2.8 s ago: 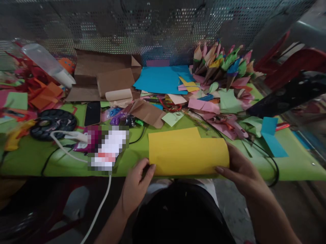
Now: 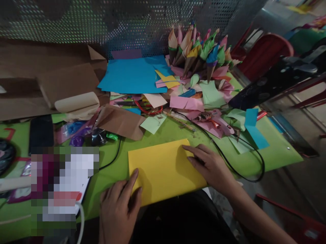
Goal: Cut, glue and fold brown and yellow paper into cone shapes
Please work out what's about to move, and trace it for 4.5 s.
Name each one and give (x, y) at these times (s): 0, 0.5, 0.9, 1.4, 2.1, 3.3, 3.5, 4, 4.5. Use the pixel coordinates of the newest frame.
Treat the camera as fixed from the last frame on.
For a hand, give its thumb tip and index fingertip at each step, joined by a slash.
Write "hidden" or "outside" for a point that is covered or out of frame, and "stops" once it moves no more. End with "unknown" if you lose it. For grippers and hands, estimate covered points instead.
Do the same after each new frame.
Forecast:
yellow paper sheet: (164, 171) (165, 170) (165, 171) (167, 168) (167, 162) (161, 152) (160, 155) (159, 156) (157, 159)
left hand: (138, 188)/(138, 171) (138, 188)/(138, 171) (138, 188)/(138, 171) (144, 191)/(165, 179) (162, 201)/(166, 177) (165, 195)/(165, 169) (156, 205)/(160, 181) (152, 203)/(158, 184) (149, 178)/(153, 169)
right hand: (191, 156)/(182, 149) (190, 154)/(181, 147) (190, 154)/(181, 147) (190, 154)/(182, 146) (169, 221)/(161, 194) (172, 189)/(166, 167) (173, 189)/(166, 166) (182, 187)/(174, 168) (191, 175)/(186, 158)

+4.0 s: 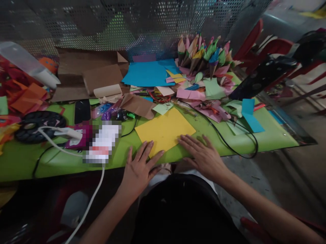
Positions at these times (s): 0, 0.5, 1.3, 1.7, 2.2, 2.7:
yellow paper sheet: (165, 131) (164, 132) (166, 132) (165, 133) (162, 130) (159, 129)
left hand: (158, 165)/(163, 151) (156, 144)/(160, 139) (154, 139)/(156, 140) (139, 181)/(134, 189) (169, 168)/(172, 145) (161, 157)/(169, 144)
right hand: (182, 157)/(176, 140) (191, 149)/(187, 133) (191, 149)/(189, 132) (192, 149)/(190, 133) (196, 147)/(191, 131) (247, 85)/(263, 71)

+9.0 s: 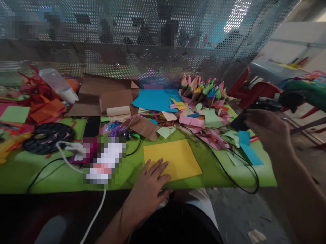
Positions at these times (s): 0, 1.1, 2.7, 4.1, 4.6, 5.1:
yellow paper sheet: (172, 160) (174, 162) (174, 160) (170, 153) stops
blue utility knife: (193, 115) (193, 115) (232, 141) (230, 182) stops
pink paper strip: (192, 121) (186, 99) (160, 97) stops
small brown paper piece: (144, 128) (144, 128) (139, 124) (142, 120) stops
left hand: (170, 190)/(172, 178) (173, 181)/(175, 163) (167, 138)/(163, 129) (179, 172)/(182, 157) (180, 173)/(184, 158) unknown
right hand: (234, 122)/(238, 114) (182, 93)/(177, 92) (232, 149)/(229, 139) (234, 191)/(225, 173) (235, 190)/(224, 172) (233, 191)/(219, 175)

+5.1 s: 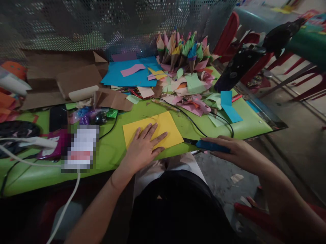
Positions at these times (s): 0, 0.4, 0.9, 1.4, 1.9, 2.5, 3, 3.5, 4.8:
yellow paper sheet: (153, 132) (154, 133) (155, 132) (157, 133) (158, 132) (161, 131) (161, 132) (158, 132) (154, 131)
blue utility knife: (209, 146) (205, 148) (191, 155) (188, 154) (173, 159) (169, 163) (157, 171) (148, 96) (144, 94)
right hand: (210, 150)/(200, 139) (207, 153)/(197, 141) (196, 158)/(185, 147) (192, 158)/(183, 145) (179, 162)/(169, 151) (176, 165)/(166, 154) (166, 172)/(155, 162) (154, 100)/(149, 91) (160, 116)/(159, 118)

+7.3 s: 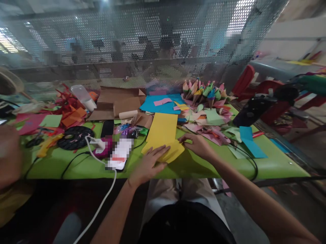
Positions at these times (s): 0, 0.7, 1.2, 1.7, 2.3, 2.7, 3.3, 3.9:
yellow paper sheet: (166, 151) (168, 156) (167, 155) (169, 154) (169, 149) (170, 148) (173, 147) (174, 148)
cut yellow paper piece: (163, 128) (162, 110) (162, 107) stops
left hand: (164, 165)/(170, 149) (164, 172)/(172, 161) (162, 169)/(171, 162) (166, 168)/(173, 162) (164, 153)/(163, 158) (164, 152)/(164, 154) (165, 149)/(164, 152) (165, 149)/(164, 153)
right hand: (185, 143)/(178, 142) (169, 112)/(168, 108) (174, 114)/(173, 110) (196, 162)/(186, 158) (194, 156)/(190, 153) (196, 162)/(189, 154) (198, 168)/(188, 155) (198, 166)/(189, 157)

